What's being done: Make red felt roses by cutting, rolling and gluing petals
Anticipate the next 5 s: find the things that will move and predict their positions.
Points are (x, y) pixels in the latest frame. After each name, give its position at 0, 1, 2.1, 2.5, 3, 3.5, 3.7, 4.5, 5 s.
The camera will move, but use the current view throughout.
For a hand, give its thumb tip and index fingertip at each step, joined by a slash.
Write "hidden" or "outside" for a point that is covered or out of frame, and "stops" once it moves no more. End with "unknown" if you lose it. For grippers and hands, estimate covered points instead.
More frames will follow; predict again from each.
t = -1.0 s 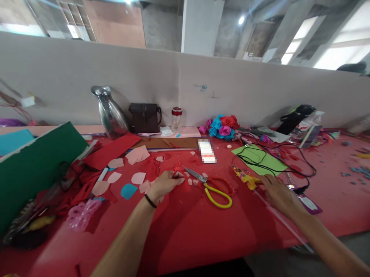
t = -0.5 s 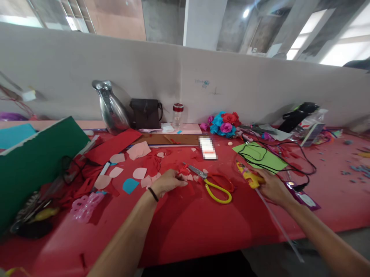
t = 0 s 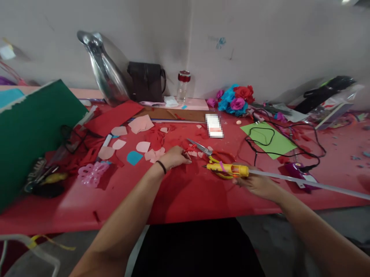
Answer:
yellow hot glue gun: (230, 169) (213, 169) (221, 168) (240, 164) (248, 157) (252, 158) stops
small red felt rose: (186, 148) (188, 155) (189, 151) (188, 146) (174, 131) (182, 137) (182, 131) (182, 129) (192, 131)
left hand: (190, 163)/(189, 163) (188, 168)/(190, 165) (188, 167)/(189, 164) (188, 159)/(188, 157) (185, 139)/(182, 136) (186, 143)/(186, 138) (183, 140)/(182, 138) (188, 136)/(181, 139) (193, 139)/(189, 144)
right hand: (229, 177)/(226, 178) (207, 175)/(208, 181) (217, 174)/(215, 177) (236, 171)/(237, 169) (259, 157)/(246, 151) (189, 143)/(184, 143) (196, 138)/(193, 140) (206, 126)/(201, 131) (207, 126)/(200, 131)

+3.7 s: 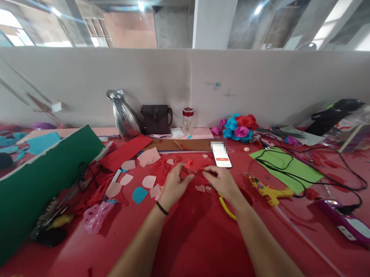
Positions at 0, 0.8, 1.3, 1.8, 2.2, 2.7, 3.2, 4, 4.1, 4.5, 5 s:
small red felt rose: (188, 165) (189, 165) (198, 167) (202, 169) (202, 170) (202, 170) (199, 170) (200, 169) stops
left hand: (190, 175)/(189, 172) (194, 171)/(188, 174) (200, 176)/(196, 181) (201, 179)/(197, 182) (202, 179)/(197, 182) (203, 180)/(197, 180) (198, 180)/(193, 179) (197, 177)/(195, 175) (198, 177)/(195, 175) stops
right hand: (203, 172)/(200, 174) (212, 162)/(208, 164) (213, 162)/(207, 166) (210, 164)/(204, 166) (210, 165)/(201, 166) (209, 166)/(201, 167) (209, 170)/(204, 169) (200, 176)/(197, 174) (200, 176)/(197, 174) (201, 174)/(200, 172) (200, 173)/(202, 171)

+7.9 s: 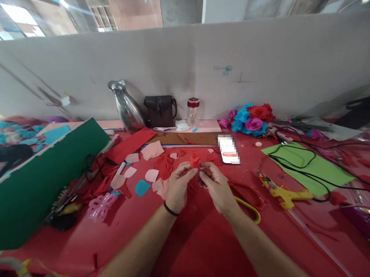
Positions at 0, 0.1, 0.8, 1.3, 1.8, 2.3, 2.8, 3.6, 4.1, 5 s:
small red felt rose: (195, 161) (195, 161) (194, 163) (196, 162) (196, 162) (195, 163) (194, 164) (194, 164) (203, 171) (207, 182)
left hand: (198, 171)/(194, 168) (198, 171)/(194, 167) (197, 170)/(192, 169) (196, 168)/(196, 171) (197, 171)/(197, 169) (195, 170)/(195, 166) (195, 170)/(192, 169) (198, 172)/(197, 169) (200, 174)/(202, 175) (205, 180)/(205, 185)
right hand: (199, 172)/(199, 168) (199, 171)/(199, 167) (199, 169)/(197, 170) (202, 168)/(201, 171) (201, 169)/(201, 173) (200, 169)/(201, 175) (200, 170)/(198, 174) (200, 170)/(197, 173) (211, 166)/(206, 168) (207, 172)/(207, 177)

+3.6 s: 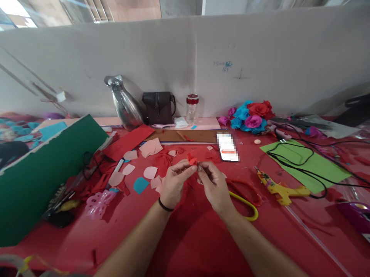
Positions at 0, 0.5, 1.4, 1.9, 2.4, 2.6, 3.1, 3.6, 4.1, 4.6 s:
small red felt rose: (193, 161) (202, 168) (206, 179) (198, 165) (199, 167) (201, 168) (208, 175) (196, 163) stops
left hand: (197, 169)/(196, 166) (198, 171)/(200, 172) (203, 177)/(203, 182) (199, 170)/(198, 175) (199, 171)/(200, 174) (199, 170)/(201, 175) (203, 174)/(203, 181) (199, 170)/(199, 169) (198, 168)/(195, 168) (194, 169)/(190, 166)
right hand: (198, 167)/(196, 170) (210, 163)/(205, 165) (206, 170)/(205, 174) (209, 165)/(206, 165) (212, 163)/(210, 172) (210, 163)/(208, 169) (210, 163)/(211, 173) (206, 167)/(206, 164) (198, 170)/(198, 166) (197, 171)/(198, 168)

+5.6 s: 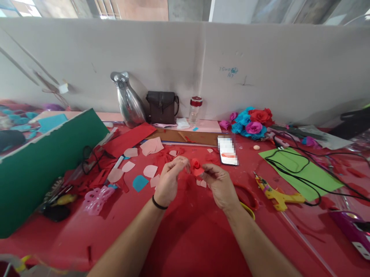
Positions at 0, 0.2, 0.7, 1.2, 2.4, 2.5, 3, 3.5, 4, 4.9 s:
left hand: (189, 163)/(189, 174) (192, 167)/(191, 173) (192, 170)/(191, 172) (196, 173)/(194, 175) (200, 170)/(200, 172) (200, 170)/(200, 172) (197, 171)/(200, 171) (194, 172)/(199, 171) (191, 171)/(197, 166) (192, 170)/(196, 168)
right hand: (198, 173)/(199, 169) (200, 172)/(201, 168) (199, 172)/(199, 169) (200, 172)/(201, 168) (198, 172)/(200, 171) (198, 172)/(200, 172) (206, 167)/(203, 166) (204, 168)/(203, 172) (202, 168)/(200, 176) (197, 174)/(197, 181)

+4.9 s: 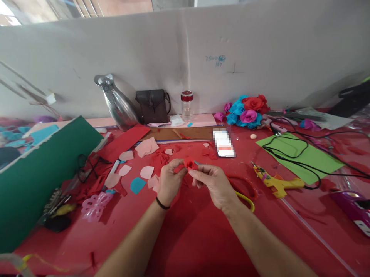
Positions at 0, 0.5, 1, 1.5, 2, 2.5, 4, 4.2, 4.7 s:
small red felt rose: (189, 164) (190, 165) (188, 163) (188, 163) (187, 164) (188, 164) (148, 143) (135, 140) (141, 144)
left hand: (187, 167)/(191, 164) (189, 168)/(190, 166) (183, 169)/(188, 165) (184, 168)/(189, 165) (187, 167)/(190, 163) (190, 167)/(192, 164) (154, 147)/(153, 154) (140, 146)/(142, 153) (155, 148)/(153, 153)
right hand: (190, 171)/(191, 178) (187, 172)/(188, 181) (192, 167)/(196, 180) (192, 167)/(197, 176) (190, 169)/(189, 178) (194, 167)/(195, 176) (195, 177)/(192, 178) (193, 178)/(191, 178) (187, 183)/(186, 180)

